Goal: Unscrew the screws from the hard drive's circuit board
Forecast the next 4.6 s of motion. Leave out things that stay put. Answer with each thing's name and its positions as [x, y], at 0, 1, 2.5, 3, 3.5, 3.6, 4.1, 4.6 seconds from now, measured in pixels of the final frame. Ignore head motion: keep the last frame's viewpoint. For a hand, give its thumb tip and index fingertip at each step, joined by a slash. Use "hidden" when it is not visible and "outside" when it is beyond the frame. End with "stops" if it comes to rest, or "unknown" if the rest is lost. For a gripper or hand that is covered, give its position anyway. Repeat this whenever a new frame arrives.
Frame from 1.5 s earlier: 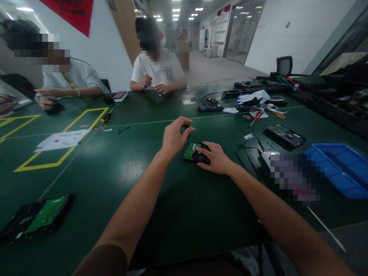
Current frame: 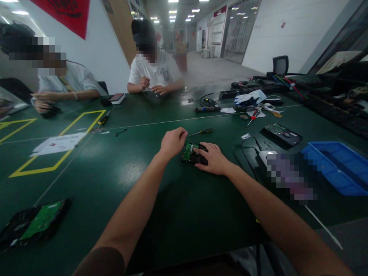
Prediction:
black and yellow screwdriver: [203, 132] [189, 121] [165, 144] [165, 144] [166, 143] [167, 142] [173, 139] [174, 138]
left hand: [186, 134]/[187, 135] [194, 120]/[191, 121] [168, 142]/[163, 143] [169, 143]/[163, 143] [172, 143]/[163, 138] [173, 143]/[158, 131] [177, 144]/[170, 131] [173, 136]/[172, 129]

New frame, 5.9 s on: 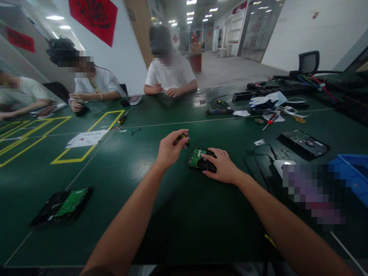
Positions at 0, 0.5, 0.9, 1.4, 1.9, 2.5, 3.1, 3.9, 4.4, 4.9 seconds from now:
black and yellow screwdriver: [184, 140] [186, 141] [188, 140] [189, 140] [189, 137] [191, 142] [186, 137] [187, 137] [190, 139] [193, 140]
left hand: [187, 139]/[188, 131] [188, 139]/[191, 129] [192, 137]/[194, 126] [191, 136]/[195, 129] [191, 132]/[193, 129] [192, 133]/[196, 129] [184, 128]/[186, 125] [185, 129]/[188, 126] [192, 131]/[195, 128] [196, 129]/[195, 126]

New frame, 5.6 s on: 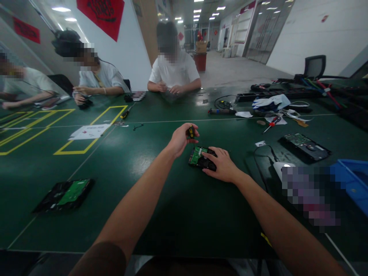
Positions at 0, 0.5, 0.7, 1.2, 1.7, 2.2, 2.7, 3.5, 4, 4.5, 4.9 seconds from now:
left hand: [191, 123]/[196, 128] [197, 125]/[198, 126] [195, 125]/[196, 127] [192, 125]/[194, 126] [192, 124]/[198, 128] [197, 123]/[200, 129] [200, 125]/[200, 129] [197, 127]/[203, 131] [195, 127]/[197, 130] [194, 124]/[194, 127] [193, 125]/[194, 127]

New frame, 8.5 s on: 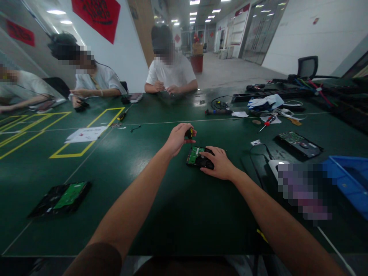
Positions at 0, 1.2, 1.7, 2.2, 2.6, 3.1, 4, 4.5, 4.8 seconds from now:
black and yellow screwdriver: [189, 135] [189, 134] [205, 139] [230, 136] [234, 145] [229, 149] [229, 150] [231, 151] [232, 152]
left hand: [192, 125]/[193, 128] [190, 124]/[192, 128] [203, 127]/[208, 131] [204, 140]/[204, 133] [194, 171]/[195, 139] [196, 168]/[198, 140] [196, 167]/[183, 144] [194, 174]/[183, 152] [193, 171]/[184, 153]
right hand: [202, 169]/[201, 154] [202, 169]/[201, 154] [212, 149]/[213, 140] [227, 141]/[229, 129] [228, 147]/[231, 147] [226, 150]/[228, 149] [227, 152]/[229, 152] [228, 152]/[232, 152] [230, 153]/[233, 153]

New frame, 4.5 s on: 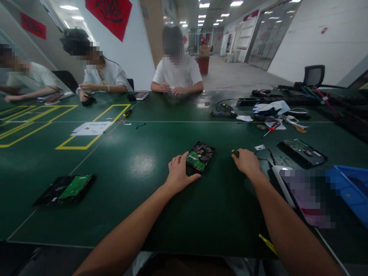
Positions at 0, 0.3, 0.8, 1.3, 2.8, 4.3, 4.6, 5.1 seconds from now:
black and yellow screwdriver: [236, 153] [236, 154] [223, 156] [215, 161] [229, 147] [227, 148] stops
left hand: [199, 174]/[188, 151] [198, 170]/[189, 152] [207, 167]/[194, 151] [203, 168]/[206, 159] [198, 167]/[201, 159] [200, 167]/[204, 160] stops
right hand: [233, 155]/[236, 155] [234, 156]/[237, 156] [220, 156]/[219, 156] [211, 161]/[212, 162] [225, 148]/[228, 137] [221, 152]/[231, 136] stops

